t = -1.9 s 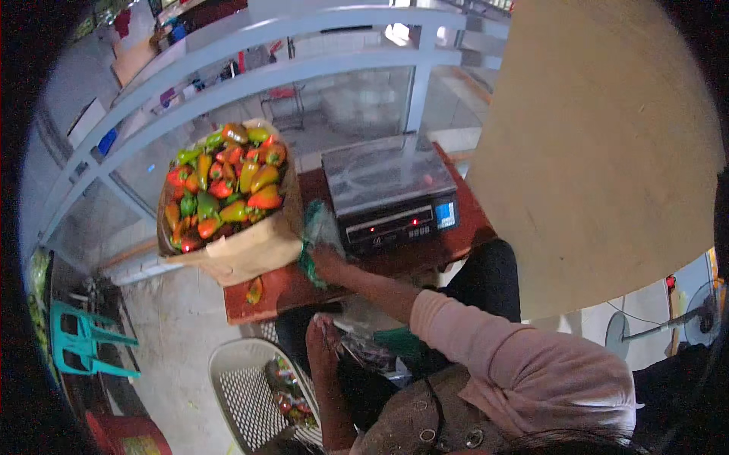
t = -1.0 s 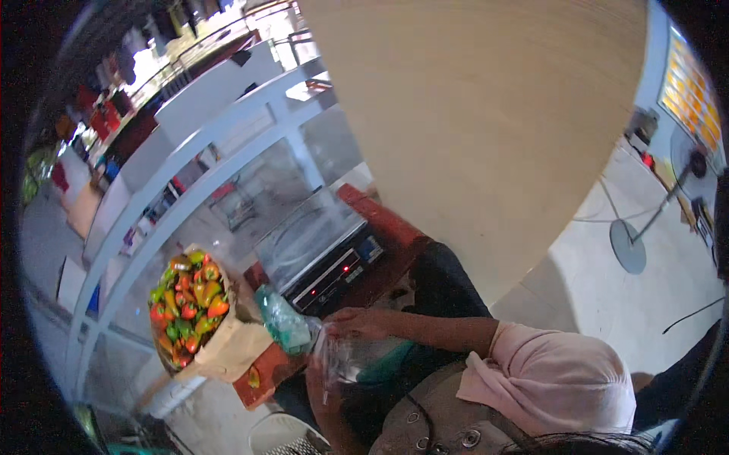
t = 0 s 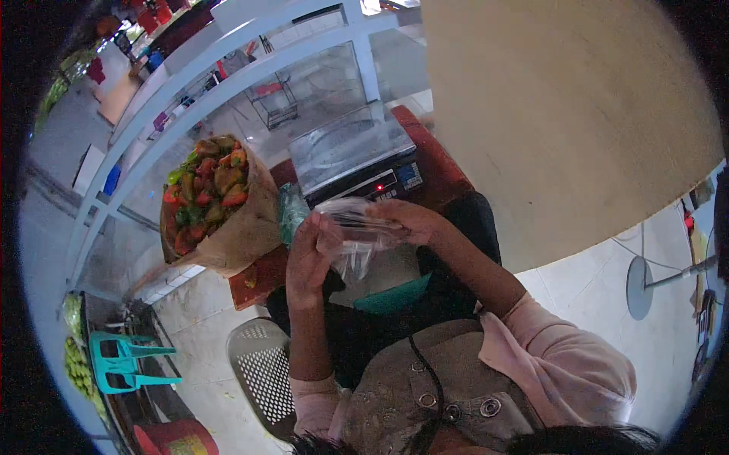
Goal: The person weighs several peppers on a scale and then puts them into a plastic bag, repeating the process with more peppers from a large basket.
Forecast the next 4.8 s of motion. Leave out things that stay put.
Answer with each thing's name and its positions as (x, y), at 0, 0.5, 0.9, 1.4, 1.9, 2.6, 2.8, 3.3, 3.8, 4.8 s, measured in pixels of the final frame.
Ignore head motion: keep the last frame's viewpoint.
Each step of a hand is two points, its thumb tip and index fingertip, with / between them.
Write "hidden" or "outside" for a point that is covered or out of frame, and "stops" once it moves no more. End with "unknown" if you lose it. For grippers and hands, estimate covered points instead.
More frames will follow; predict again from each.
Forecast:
clear plastic bag: (357, 231) (347, 252) (342, 252) (343, 251) (349, 246) (344, 250) (344, 248) (348, 248) (337, 265) (348, 267)
squat red-brown pepper: (207, 148) (207, 148) (207, 148) (208, 142) (179, 145) (162, 194) (184, 186) (249, 166) (323, 150) (323, 155)
small green pepper: hidden hidden hidden hidden hidden hidden hidden hidden (320, 148) (349, 139)
left hand: (311, 220)/(320, 223) (325, 266)/(337, 257) (321, 265)/(334, 269) (334, 253)/(347, 259) (339, 252)/(350, 257) (333, 253)/(344, 263) (334, 250)/(345, 260) (336, 257)/(345, 259) (324, 269)/(331, 273) (330, 270)/(338, 274)
right hand: (376, 203)/(370, 214) (352, 220)/(359, 224) (246, 165)/(253, 159) (211, 140)/(209, 131) (184, 136)/(188, 128) (188, 190)/(188, 178) (177, 229)/(176, 212) (178, 206)/(186, 197) (335, 154)/(346, 137) (326, 131)/(333, 114)

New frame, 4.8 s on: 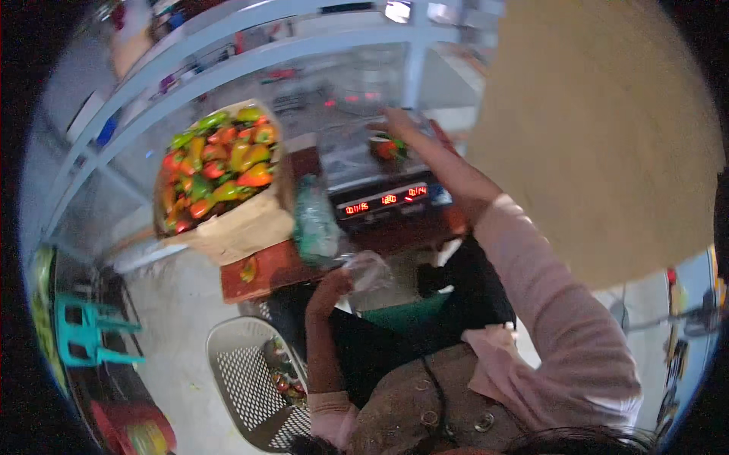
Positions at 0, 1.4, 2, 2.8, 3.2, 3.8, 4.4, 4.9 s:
clear plastic bag: (367, 273) (382, 270) (376, 285) (379, 295) (384, 293) (386, 289) (399, 285) (404, 282)
long yellow-green pepper: (255, 157) (223, 123) (420, 122) (411, 152) (411, 152) (411, 152) (411, 146) (273, 122)
left hand: (347, 273)/(353, 278) (368, 270)/(374, 274) (364, 283)/(367, 292) (371, 291)/(371, 303) (372, 288)/(373, 301) (371, 286)/(373, 299) (387, 282)/(393, 292) (395, 280)/(399, 292)
right hand: (369, 126)/(378, 111) (241, 117)/(237, 105) (409, 124)/(420, 123) (398, 134)/(404, 132) (371, 119)/(375, 107) (395, 128)/(399, 125) (408, 147)/(411, 137) (286, 109)/(283, 110)

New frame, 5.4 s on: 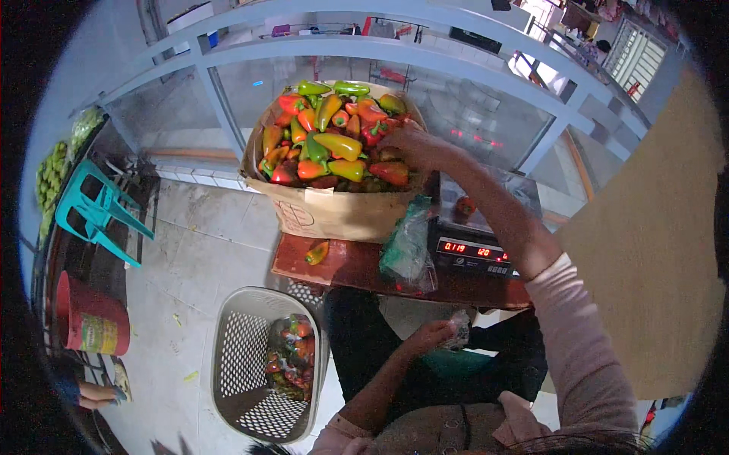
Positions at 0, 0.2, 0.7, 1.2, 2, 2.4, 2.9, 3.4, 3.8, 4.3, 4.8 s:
clear plastic bag: (458, 330) (455, 328) (444, 324) (430, 328) (433, 328) (427, 327) (434, 327) (433, 327) (447, 328) (450, 328) (440, 325)
squat red-brown pepper: (465, 208) (465, 208) (465, 208) (465, 208) (465, 208) (465, 208) (466, 203) (481, 203) (488, 198) stops
orange and olive pepper: (387, 151) (394, 135) (510, 157) (510, 205) (512, 211) (512, 211) (512, 211) (512, 211) (519, 207) (418, 115) (382, 141)
left hand: (455, 325)/(456, 334) (451, 324)/(450, 331) (436, 320)/(435, 327) (428, 321)/(423, 330) (428, 319)/(423, 329) (420, 319)/(417, 328) (427, 321)/(421, 331) (424, 319)/(423, 325) (440, 322)/(437, 329) (443, 322)/(438, 331) (435, 320)/(430, 329)
right hand: (390, 156)/(383, 149) (392, 144)/(388, 127) (502, 148)/(499, 145) (504, 200)/(514, 201) (517, 192)/(528, 193) (509, 185)/(518, 183) (452, 204)/(454, 191) (475, 195)/(478, 187) (511, 210)/(519, 197) (408, 134)/(417, 110) (443, 150)/(452, 140)

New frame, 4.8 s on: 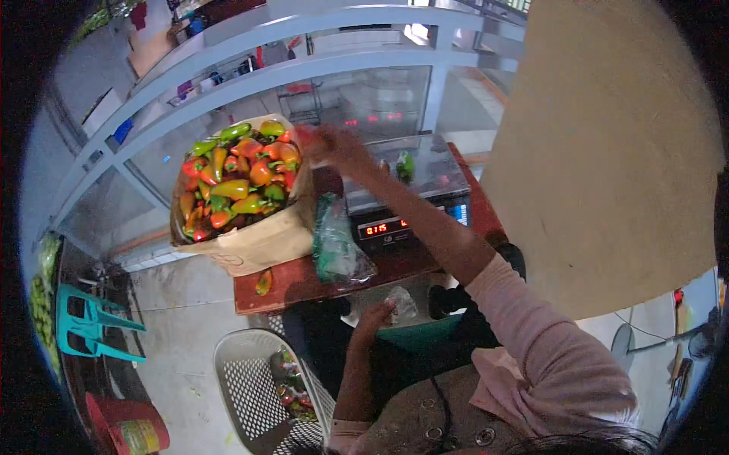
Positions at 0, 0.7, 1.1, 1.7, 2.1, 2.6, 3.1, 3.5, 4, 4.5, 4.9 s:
clear plastic bag: (400, 305) (402, 307) (412, 323) (406, 312) (416, 309) (416, 309) (411, 312) (410, 310) (402, 314) stops
orange and olive pepper: (261, 173) (261, 173) (261, 173) (261, 173) (261, 173) (261, 173) (257, 163) (436, 146) (435, 167) (425, 173) (425, 173)
small red-orange pepper: (305, 139) (420, 167) (420, 167) (420, 167) (432, 154) (279, 186) stops
left hand: (391, 303)/(394, 312) (390, 309)/(391, 320) (403, 320)/(405, 328) (393, 308)/(396, 317) (410, 305)/(412, 313) (413, 304)/(415, 312) (403, 307)/(407, 314) (402, 304)/(404, 313) (392, 306)/(394, 314) stops
right hand: (316, 151)/(324, 138) (421, 224)/(422, 213) (416, 326)/(405, 306) (424, 174)/(426, 165) (422, 156)/(427, 145) (277, 180)/(272, 165) (267, 164)/(265, 154) (429, 145)/(435, 138) (425, 167)/(440, 164) (436, 155)/(444, 155) (447, 156)/(450, 160)

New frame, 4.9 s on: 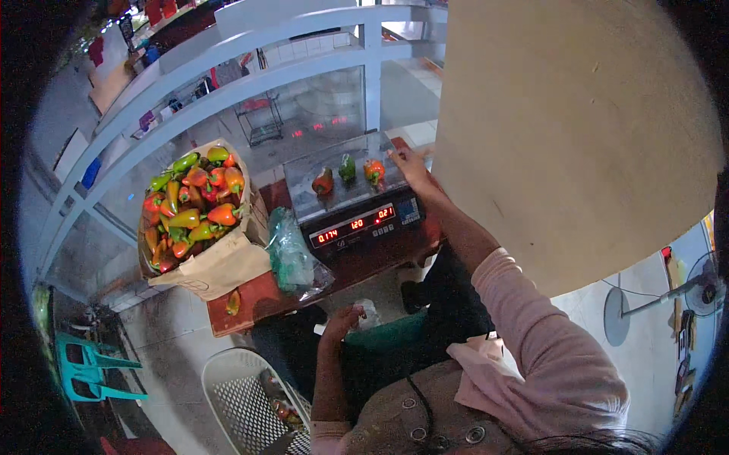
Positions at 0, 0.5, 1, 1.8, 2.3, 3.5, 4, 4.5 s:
clear plastic bag: (366, 315) (370, 312) (376, 313) (388, 305) (377, 306) (370, 314) (372, 312) (383, 303)
orange and olive pepper: (374, 172) (374, 172) (368, 152) (206, 198) stops
tapered orange-red pepper: hidden hidden hidden (234, 165) (334, 115) (369, 174) (369, 172) (261, 137)
left hand: (360, 306)/(363, 315) (362, 306)/(364, 315) (371, 304)/(376, 311) (382, 302)/(388, 306) (370, 304)/(375, 310) (366, 316)/(366, 324) (369, 308)/(372, 317) (381, 302)/(386, 307)
right hand: (391, 151)/(397, 154) (387, 153)/(394, 155) (360, 153)/(368, 139) (224, 173)/(226, 155) (330, 123)/(330, 112) (391, 293)/(383, 284) (367, 175)/(369, 164) (257, 145)/(255, 132)

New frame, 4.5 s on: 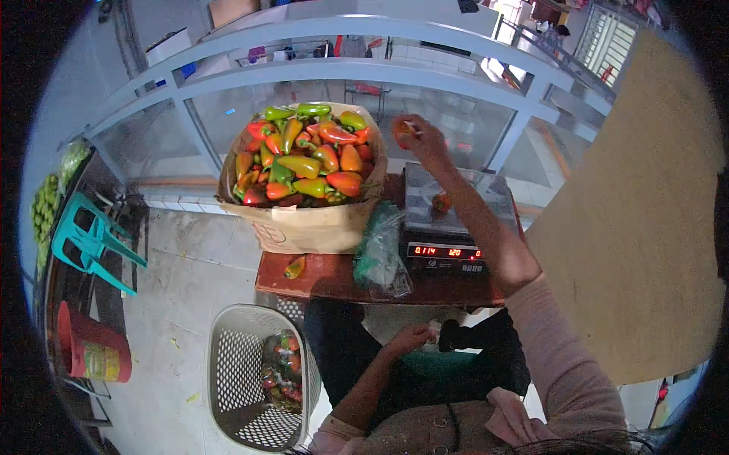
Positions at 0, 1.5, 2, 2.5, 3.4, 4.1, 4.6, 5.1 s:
clear plastic bag: (433, 333) (457, 334) (450, 321) (428, 334) (404, 330) (410, 347) (423, 341) (448, 335)
bright red pepper: (261, 130) (254, 132) (255, 121) (458, 153) (483, 205) (475, 205) (475, 205) (483, 198)
left hand: (433, 332)/(432, 337) (459, 335)/(458, 339) (457, 336)/(458, 339) (431, 332)/(428, 339) (405, 330)/(401, 335) (411, 346)/(411, 339) (416, 340)/(414, 333) (445, 331)/(442, 328)
right hand: (397, 136)/(399, 123) (263, 131)/(254, 120) (259, 122)/(257, 108) (475, 151)/(469, 144) (477, 217)/(488, 219) (415, 350)/(412, 339) (471, 253)/(472, 240) (478, 202)/(482, 190)

